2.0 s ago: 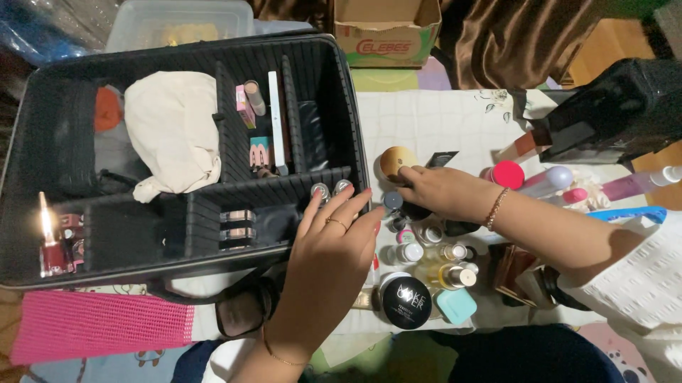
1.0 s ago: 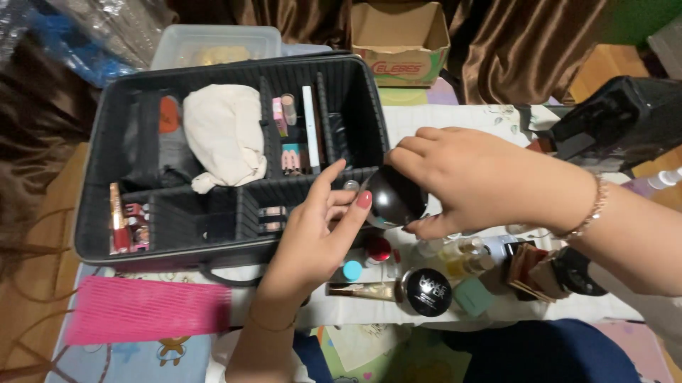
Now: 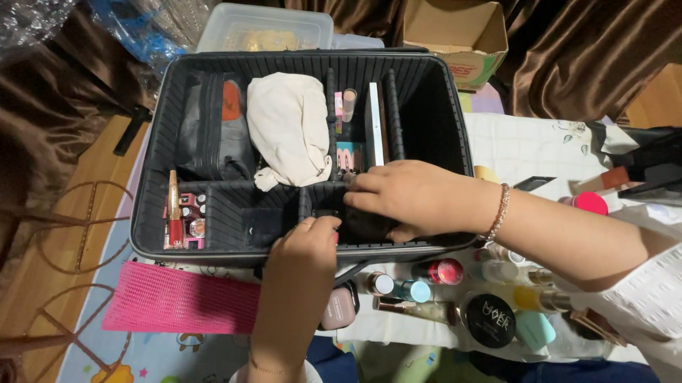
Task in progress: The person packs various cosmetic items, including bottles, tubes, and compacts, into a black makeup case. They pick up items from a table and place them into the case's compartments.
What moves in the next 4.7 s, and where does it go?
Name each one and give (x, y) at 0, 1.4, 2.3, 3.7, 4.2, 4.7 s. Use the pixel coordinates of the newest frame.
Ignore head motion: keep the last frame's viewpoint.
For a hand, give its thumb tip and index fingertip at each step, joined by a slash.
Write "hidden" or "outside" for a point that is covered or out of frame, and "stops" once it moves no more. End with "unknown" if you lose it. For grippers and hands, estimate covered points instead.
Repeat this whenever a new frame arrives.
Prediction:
white round compact: hidden hidden hidden (478, 326) (515, 350) (517, 362)
black Make Over powder jar: (490, 320) (490, 320) (490, 320) (462, 345) (470, 328) (482, 322)
left hand: (334, 239)/(335, 225) (333, 242)/(336, 229) (520, 351)/(531, 321) (458, 377)/(454, 333) (465, 358)/(473, 318) (447, 351)/(462, 320)
right hand: (402, 241)/(352, 197) (370, 222)/(371, 220) (607, 319)/(600, 298) (464, 348)/(497, 309) (500, 375)/(536, 324) outside/(537, 330)

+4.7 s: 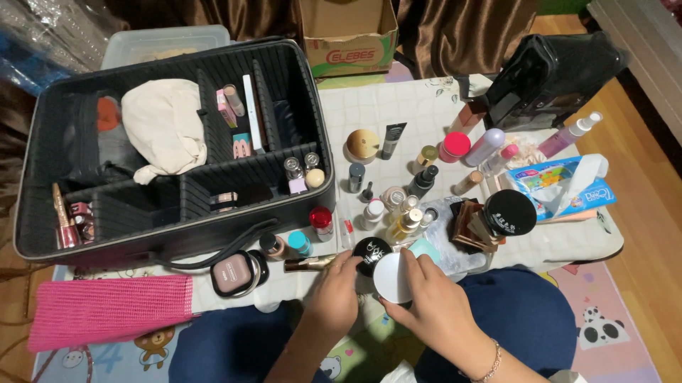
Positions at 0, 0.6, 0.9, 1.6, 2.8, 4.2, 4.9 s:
white round compact: (394, 278) (338, 280) (293, 241) (245, 171) (258, 198) (245, 200) (245, 200)
left hand: (346, 287)/(356, 259) (313, 288)/(327, 275) (258, 250)/(273, 230) (184, 215)/(193, 214) (195, 215)/(201, 221) (422, 289)/(424, 261) (499, 264)/(477, 217)
right hand: (386, 305)/(405, 248) (334, 315)/(336, 247) (308, 254)/(296, 213) (246, 162)/(260, 170) (268, 192)/(273, 184) (454, 254)/(448, 241) (533, 240)/(558, 216)

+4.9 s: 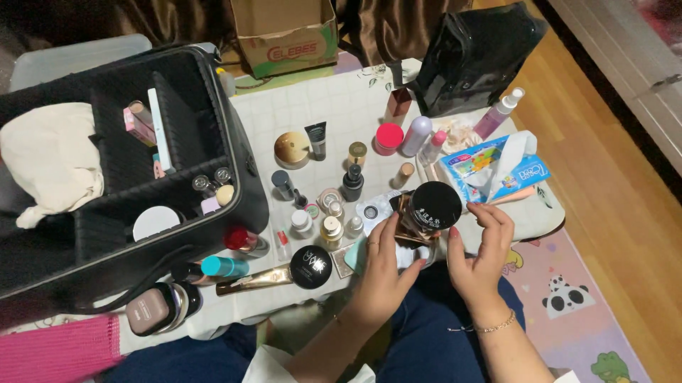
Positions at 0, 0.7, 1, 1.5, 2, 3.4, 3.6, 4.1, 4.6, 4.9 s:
left hand: (423, 261)/(397, 215) (424, 258)/(400, 205) (405, 274)/(380, 227) (360, 295)/(344, 264) (334, 294)/(320, 266) (266, 186)/(270, 157) (267, 182)/(272, 157) (257, 176)/(258, 152) (260, 176)/(259, 155) (263, 182)/(262, 157)
right hand: (453, 232)/(471, 206) (442, 236)/(467, 214) (421, 264)/(435, 243) (387, 278)/(383, 265) (368, 283)/(363, 271) (302, 151)/(296, 130) (302, 152)/(291, 130) (299, 149)/(289, 128) (307, 150)/(284, 124) (300, 145)/(289, 131)

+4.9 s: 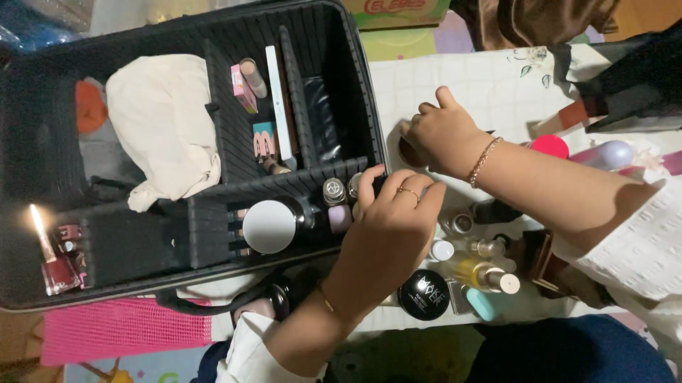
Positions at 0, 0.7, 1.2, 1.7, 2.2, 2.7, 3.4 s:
gold round compact: (417, 150) (422, 135) (347, 139) (257, 227) (262, 224) (273, 212) (252, 227)
left hand: (429, 214)/(439, 185) (429, 205)/(438, 189) (256, 211)/(256, 184) (218, 216)/(226, 221) (243, 213)/(244, 226) (274, 218)/(257, 229) (236, 221)/(227, 220)
right hand: (423, 144)/(413, 125) (433, 135)/(426, 115) (383, 161)/(340, 93) (300, 236)/(224, 197) (297, 225)/(242, 201) (306, 222)/(310, 221) (366, 210)/(333, 189)

